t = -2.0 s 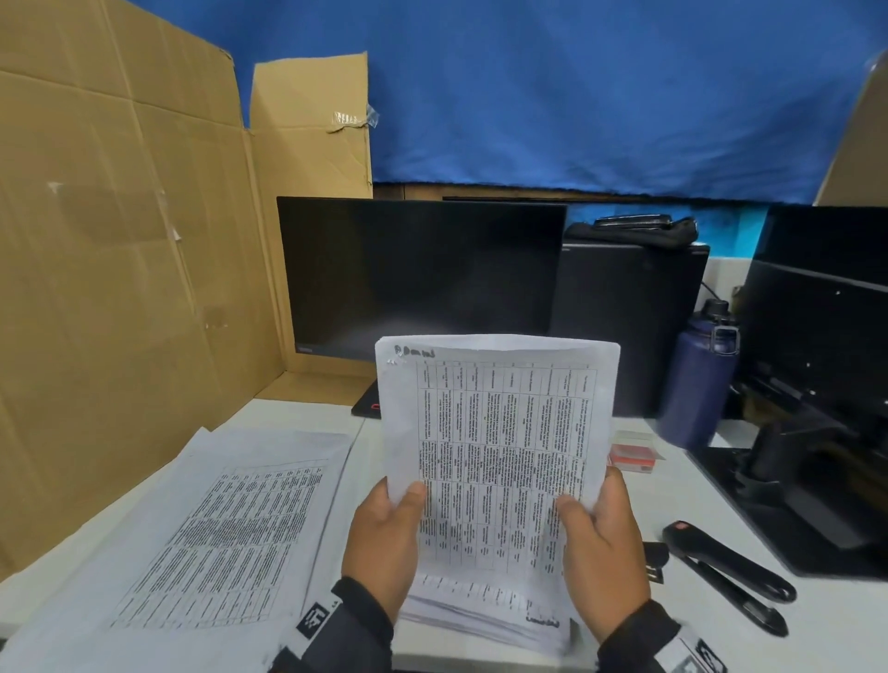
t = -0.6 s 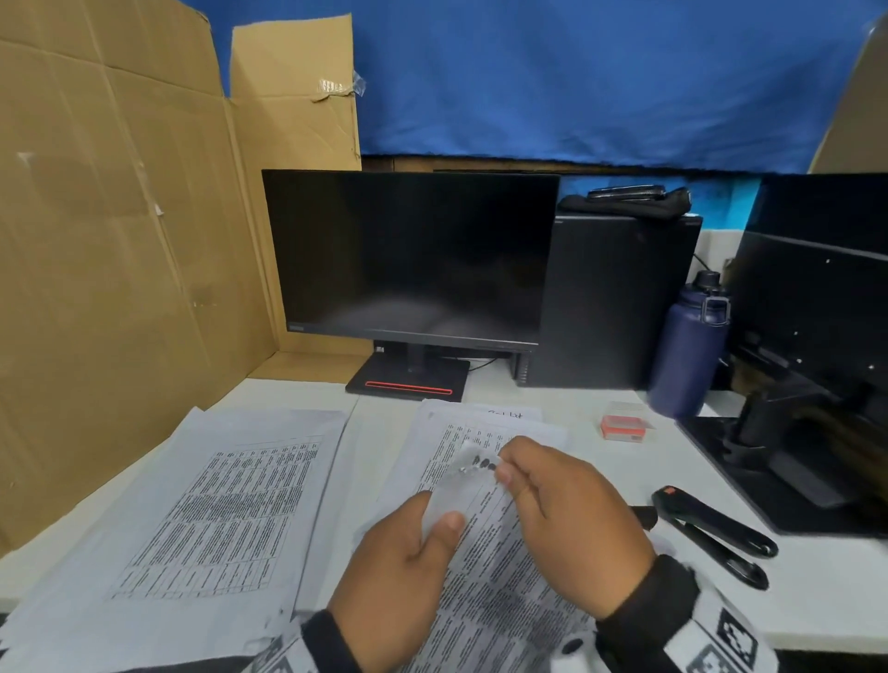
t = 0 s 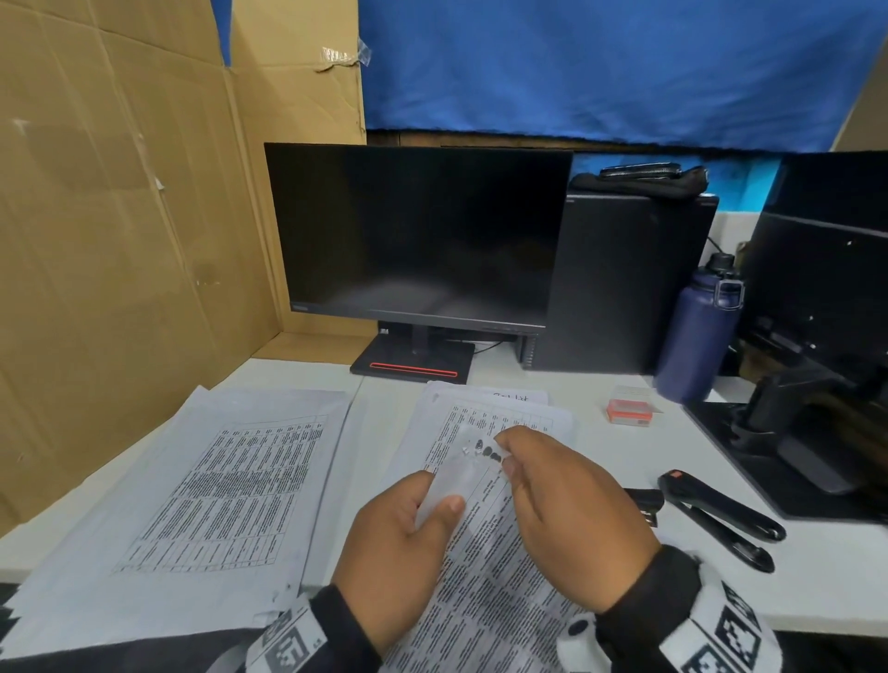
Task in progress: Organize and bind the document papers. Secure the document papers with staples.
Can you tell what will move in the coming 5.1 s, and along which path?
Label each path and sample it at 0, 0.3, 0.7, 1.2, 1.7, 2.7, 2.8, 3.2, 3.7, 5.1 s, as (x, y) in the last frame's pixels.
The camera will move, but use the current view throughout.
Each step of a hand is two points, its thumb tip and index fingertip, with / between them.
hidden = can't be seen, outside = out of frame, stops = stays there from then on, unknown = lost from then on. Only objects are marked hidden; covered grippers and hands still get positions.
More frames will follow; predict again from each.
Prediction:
paper packet with handwritten corner: (493, 576) (490, 576) (463, 439) (499, 441) (440, 476) (492, 572) (495, 571) (497, 569) (499, 573) (484, 487)
black stapler with orange tab: (719, 515) (719, 515) (719, 515) (719, 515) (677, 485) (598, 434) (602, 433) (601, 429) (587, 404) hidden
left hand: (454, 489)/(472, 498) (444, 485)/(455, 524) (345, 373)/(378, 357) (407, 395)/(428, 390) (341, 399)/(370, 419) (443, 500)/(428, 543) (454, 507)/(439, 547) (470, 518)/(456, 557) (472, 524)/(453, 568) (198, 461)/(165, 468)
right hand: (503, 460)/(501, 476) (512, 475)/(485, 466) (574, 390)/(662, 308) (574, 420)/(574, 398) (665, 470)/(688, 454) (604, 420)/(565, 393) (599, 420)/(576, 386) (595, 410)/(579, 383) (577, 382)/(555, 406) (575, 481)/(583, 452)

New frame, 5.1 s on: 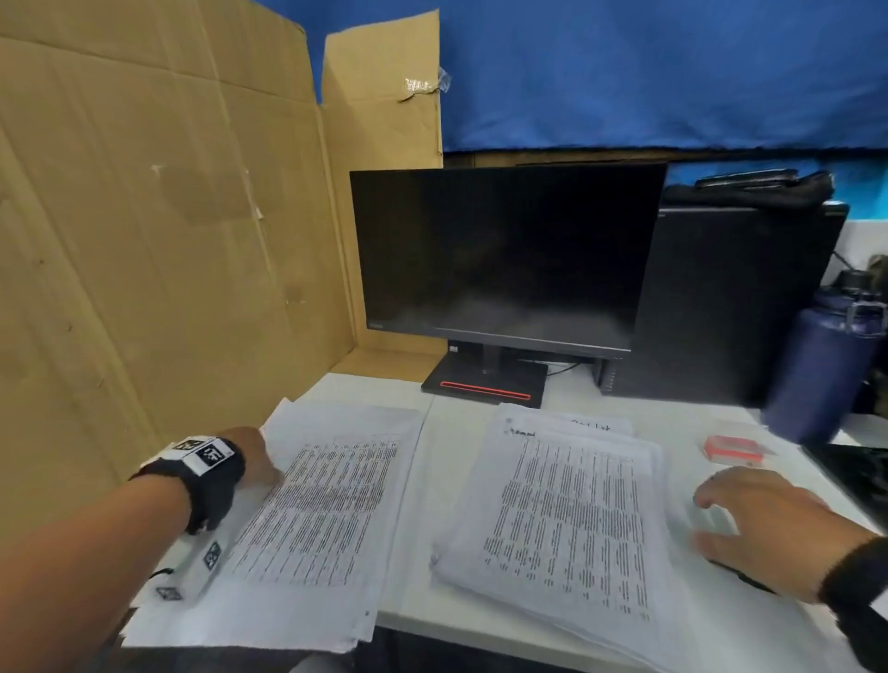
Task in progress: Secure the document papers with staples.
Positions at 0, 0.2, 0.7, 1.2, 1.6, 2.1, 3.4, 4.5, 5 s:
printed paper packet: (319, 506) (293, 511) (278, 521) (257, 497) (294, 502) (324, 463) (606, 561) (572, 595) (582, 592)
small black staple remover: (755, 565) (755, 565) (755, 565) (755, 565) (755, 565) (755, 565) (607, 474) (603, 509) (610, 503)
left hand: (285, 472)/(257, 477) (274, 493)/(236, 486) (245, 484)/(232, 435) (249, 449)/(253, 448) (241, 461)/(246, 471) (290, 383)/(295, 374) (523, 553)/(536, 492) (541, 494)/(563, 487) (549, 499)/(570, 479)
right hand: (676, 530)/(683, 496) (629, 539)/(632, 500) (523, 519)/(523, 485) (377, 488)/(393, 490) (417, 463)/(417, 458) (452, 437)/(454, 431) (574, 478)/(589, 392) (577, 517)/(583, 488) (574, 505)/(585, 481)

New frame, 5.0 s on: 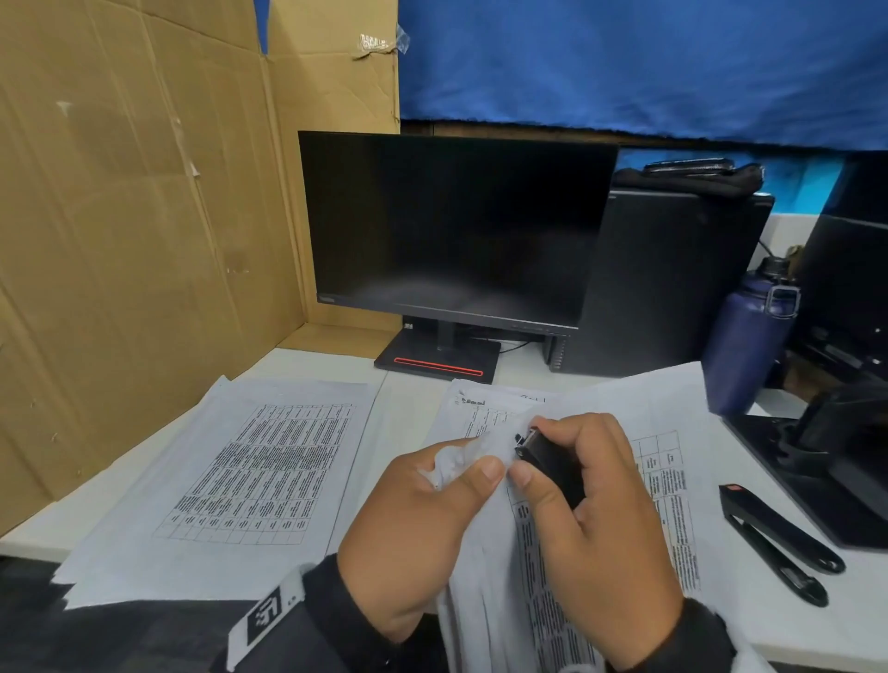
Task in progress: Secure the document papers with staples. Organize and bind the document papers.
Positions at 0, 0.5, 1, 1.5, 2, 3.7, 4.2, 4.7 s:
printed paper packet: (520, 548) (516, 553) (507, 561) (518, 554) (552, 554) (483, 511) (460, 441) (437, 368)
small black staple remover: (551, 465) (515, 469) (491, 462) (491, 467) (672, 525) hidden (695, 509) (695, 509)
left hand: (493, 464)/(515, 445) (474, 466)/(496, 459) (456, 467)/(476, 459) (448, 474)/(473, 466) (431, 461)/(443, 472) (384, 370)/(400, 371) unknown
right hand: (517, 469)/(528, 445) (508, 448)/(499, 448) (488, 442)/(480, 454) (486, 442)/(480, 455) (659, 523)/(664, 520) (518, 454)/(519, 476) outside (594, 436)/(615, 375)

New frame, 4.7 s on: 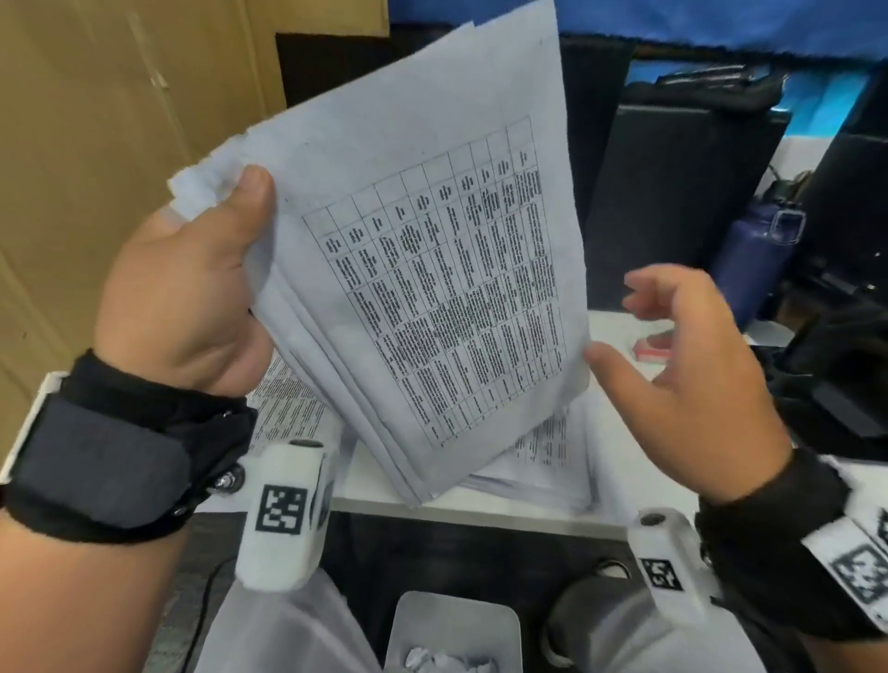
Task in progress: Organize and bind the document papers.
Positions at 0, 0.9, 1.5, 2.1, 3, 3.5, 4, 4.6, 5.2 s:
printed paper packet: (437, 284) (534, 308) (517, 310) (508, 232) (504, 291) (506, 300) (510, 299) (513, 284) (519, 292)
left hand: (240, 161)/(275, 175) (431, 338)/(461, 296) (420, 358)/(447, 331) (424, 237)/(434, 248) (444, 343)/(458, 321) (448, 362)/(450, 346) (451, 351)/(452, 341) (424, 206)/(450, 193) (458, 286)/(468, 280)
right hand: (594, 349)/(617, 289) (616, 292)/(638, 243) (620, 283)/(635, 220) (571, 232)/(569, 103) (573, 312)/(571, 288) (590, 318)/(573, 301) (601, 287)/(599, 274) (632, 166)/(631, 100) (625, 225)/(610, 223)

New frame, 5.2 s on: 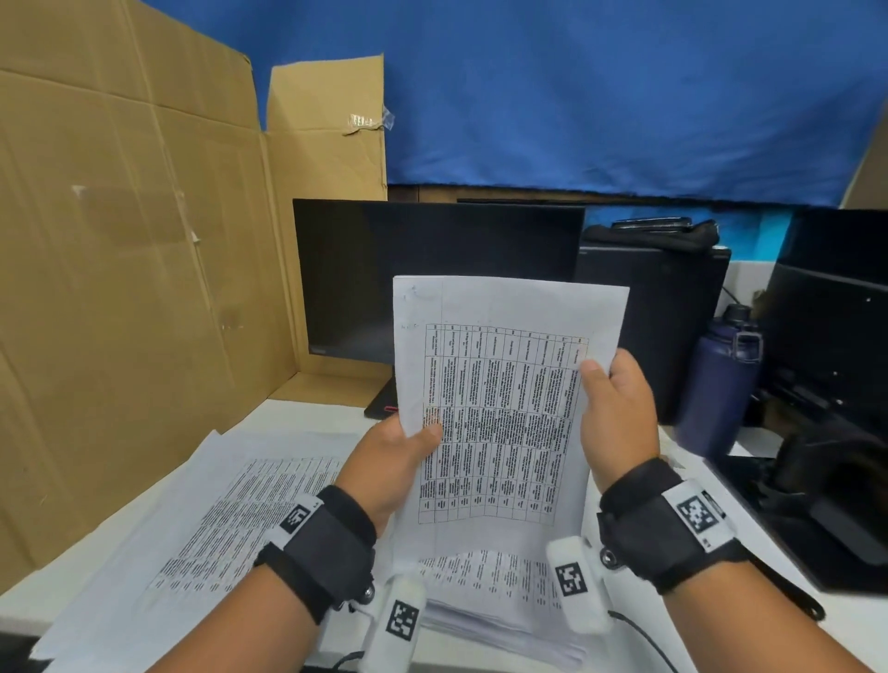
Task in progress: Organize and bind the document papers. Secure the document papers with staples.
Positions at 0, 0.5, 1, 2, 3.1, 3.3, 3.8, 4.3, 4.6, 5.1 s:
printed paper packet: (499, 419) (461, 424) (460, 551) (547, 643) (491, 575) (485, 532) (499, 533) stops
printed paper packet: (229, 516) (229, 516) (229, 516) (229, 516) (229, 516) (229, 516) (229, 516) (229, 516) (225, 532) (185, 544)
black stapler with orange tab: (788, 590) (758, 574) (740, 565) (733, 497) (708, 491) (731, 563) (749, 570) hidden hidden hidden
small black staple remover: (678, 561) (678, 561) (678, 561) (678, 561) (678, 561) (678, 561) (678, 561) (678, 561) (678, 561) (657, 561)
left hand: (441, 417)/(451, 408) (392, 408)/(404, 413) (391, 528)/(377, 551) (470, 590)/(453, 625) (430, 535)/(435, 546) (441, 505)/(428, 499) (407, 489)/(408, 487) (226, 511)/(186, 504) (206, 503)/(181, 501) (176, 524)/(166, 466)
right hand: (589, 362)/(575, 360) (631, 403)/(623, 411) (730, 566)/(753, 587) (782, 437)/(698, 438) (679, 487)/(701, 468) (713, 563)/(723, 571) (728, 561)/(771, 608) (630, 562)/(643, 530) unknown

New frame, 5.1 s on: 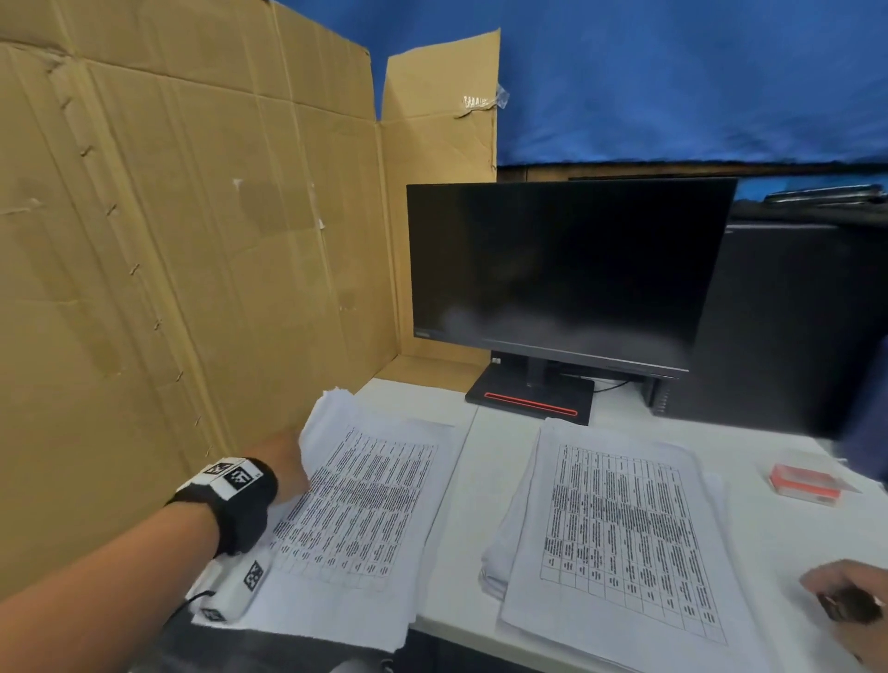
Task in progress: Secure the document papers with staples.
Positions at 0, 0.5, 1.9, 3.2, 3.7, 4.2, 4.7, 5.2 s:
printed paper packet: (358, 502) (370, 506) (720, 546) (705, 660) (737, 651) (723, 668) (706, 651) (691, 655)
small black staple remover: (829, 599) (806, 594) hidden (731, 571) (737, 539) (699, 533) (712, 546) (693, 567)
left hand: (308, 483)/(299, 430) (337, 490)/(312, 471) (584, 456)/(565, 420) (620, 545)/(629, 533) (607, 524)/(635, 515) (609, 517)/(635, 512) (637, 532)/(658, 513) (627, 526)/(653, 524)

